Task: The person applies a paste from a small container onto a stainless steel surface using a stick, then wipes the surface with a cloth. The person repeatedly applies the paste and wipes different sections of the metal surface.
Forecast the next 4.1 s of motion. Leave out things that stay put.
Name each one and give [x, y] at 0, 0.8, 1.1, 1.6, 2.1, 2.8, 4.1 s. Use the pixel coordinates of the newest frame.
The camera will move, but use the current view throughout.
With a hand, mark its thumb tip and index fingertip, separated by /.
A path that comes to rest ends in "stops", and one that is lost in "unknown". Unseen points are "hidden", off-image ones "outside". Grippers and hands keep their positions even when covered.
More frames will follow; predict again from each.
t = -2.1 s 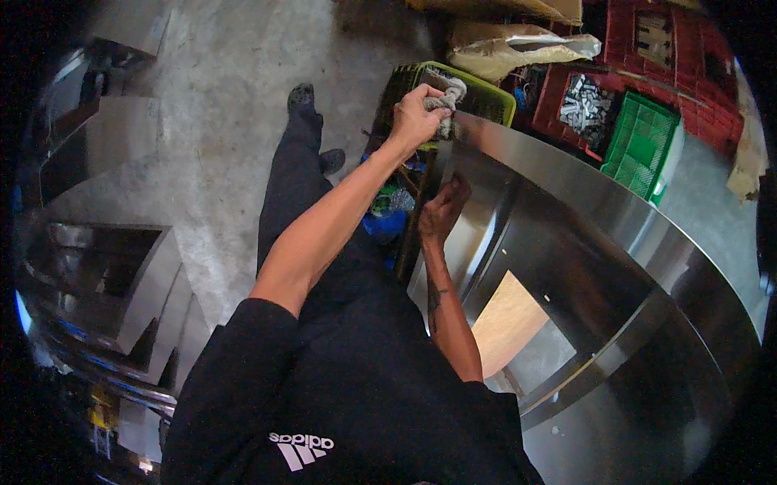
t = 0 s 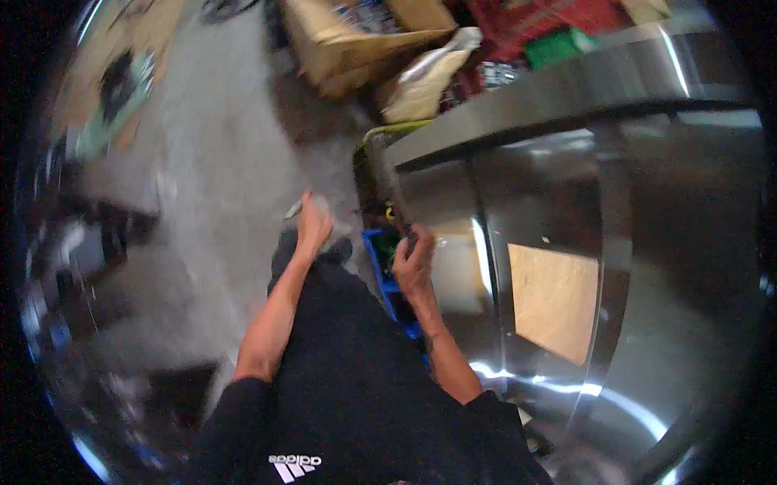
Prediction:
small gray cloth: [308, 206] [378, 345] [415, 430] [458, 481] outside outside outside
left hand: [330, 207]/[314, 187] [397, 343]/[401, 337] [438, 427]/[440, 423] [467, 475]/[463, 473] outside outside outside
right hand: [399, 242]/[413, 226] [398, 356]/[388, 339] [412, 438]/[417, 422] [460, 483]/[465, 482] outside outside outside

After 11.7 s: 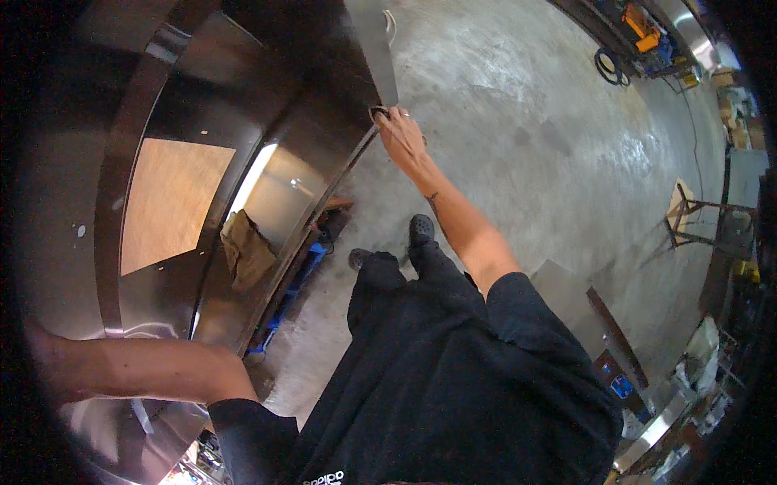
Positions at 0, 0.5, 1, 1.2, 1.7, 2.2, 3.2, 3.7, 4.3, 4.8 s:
small gray cloth: [380, 114] [374, 110] [462, 213] [463, 244] [353, 282] [363, 263] [386, 125] [387, 127] [389, 139] [389, 119]
right hand: [382, 127]/[378, 114] [379, 130]/[379, 118] [454, 205]/[459, 201] [460, 239]/[467, 235] [360, 279]/[357, 262] [382, 270]/[368, 248] [385, 116]/[385, 117] [386, 117]/[385, 117] [390, 127]/[394, 125] [390, 111]/[391, 110]

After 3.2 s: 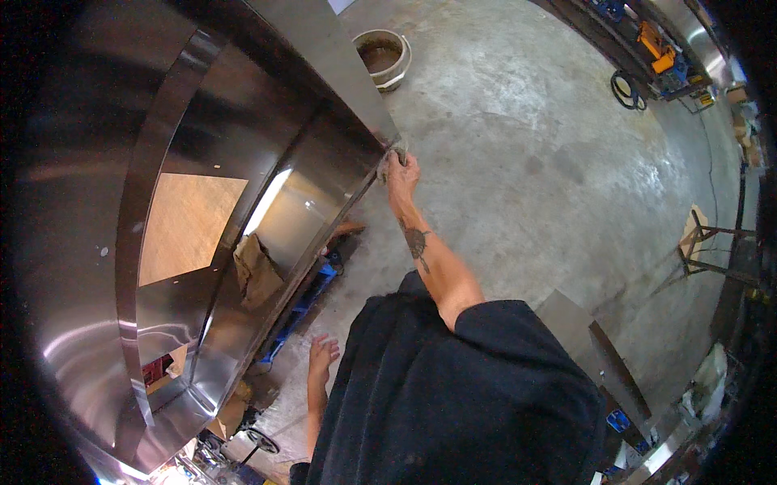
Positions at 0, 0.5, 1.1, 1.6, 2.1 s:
left hand: [331, 341]/[327, 333] [321, 346]/[314, 335] [325, 355]/[318, 345] stops

